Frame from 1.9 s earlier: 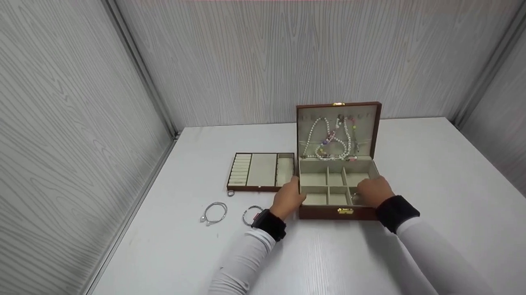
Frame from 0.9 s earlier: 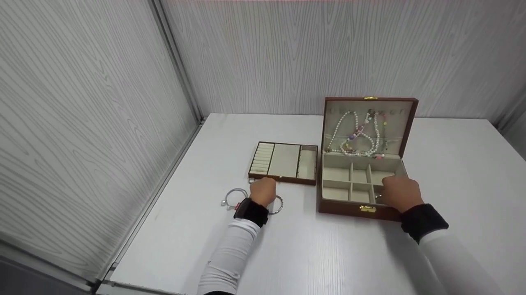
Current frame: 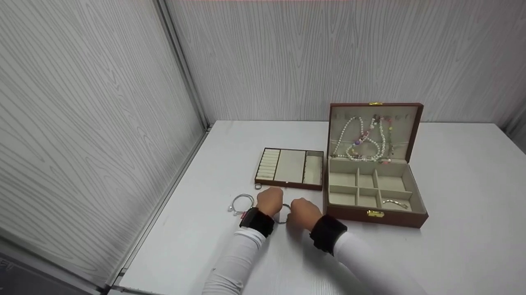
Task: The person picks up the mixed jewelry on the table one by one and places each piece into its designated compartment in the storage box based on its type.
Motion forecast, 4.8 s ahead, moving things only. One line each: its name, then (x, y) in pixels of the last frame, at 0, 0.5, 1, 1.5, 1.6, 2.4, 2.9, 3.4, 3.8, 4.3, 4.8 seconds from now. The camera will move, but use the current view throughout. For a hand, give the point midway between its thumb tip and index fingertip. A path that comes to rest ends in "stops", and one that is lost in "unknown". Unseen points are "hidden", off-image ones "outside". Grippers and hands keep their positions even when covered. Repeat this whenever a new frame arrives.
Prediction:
patterned silver bangle: (284, 213) (292, 217) (310, 211) (342, 191) (345, 192) (336, 199) stops
thin silver bangle with charms: (242, 204) (242, 204) (242, 204) (242, 204) (242, 204) (242, 204) (248, 206) (245, 204) (248, 206) (276, 208) (313, 198)
left hand: (274, 196) (279, 202) (298, 201) (324, 187) (325, 189) (326, 191) (250, 192) (232, 197) (235, 196) (262, 203) (298, 194)
right hand: (291, 213) (299, 214) (319, 206) (351, 185) (352, 185) (345, 193) (334, 184) (292, 211) (290, 216) (289, 210) (326, 194)

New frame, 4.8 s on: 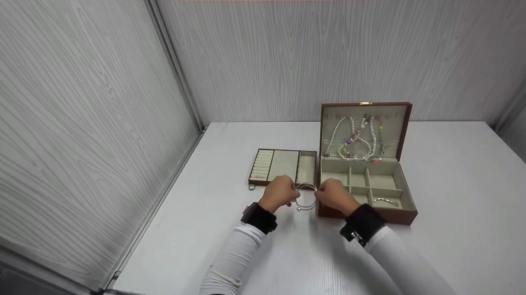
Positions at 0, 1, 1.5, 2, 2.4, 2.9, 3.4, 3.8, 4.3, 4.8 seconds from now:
thin silver bangle with charms: (306, 197) (383, 178) (382, 179) stops
left hand: (290, 193) (315, 192) (315, 192) (307, 190) (254, 178) (248, 185) (249, 173) (257, 169) stops
right hand: (318, 192) (391, 169) (389, 172) (340, 167) (292, 183) (295, 183) (297, 187) stops

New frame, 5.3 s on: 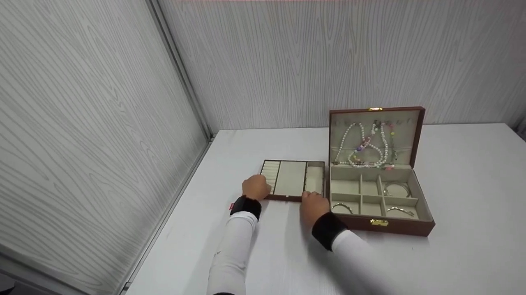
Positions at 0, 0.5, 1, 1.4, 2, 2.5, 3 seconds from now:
brown jewelry tray with cream lining: (292, 179) (288, 185) (278, 185) (329, 196) (380, 196) (376, 192) hidden
left hand: (261, 185) (249, 185) (237, 193) (276, 204) (327, 197) (329, 197) unknown
right hand: (304, 197) (305, 204) (312, 200) (372, 218) (422, 222) (418, 212) unknown

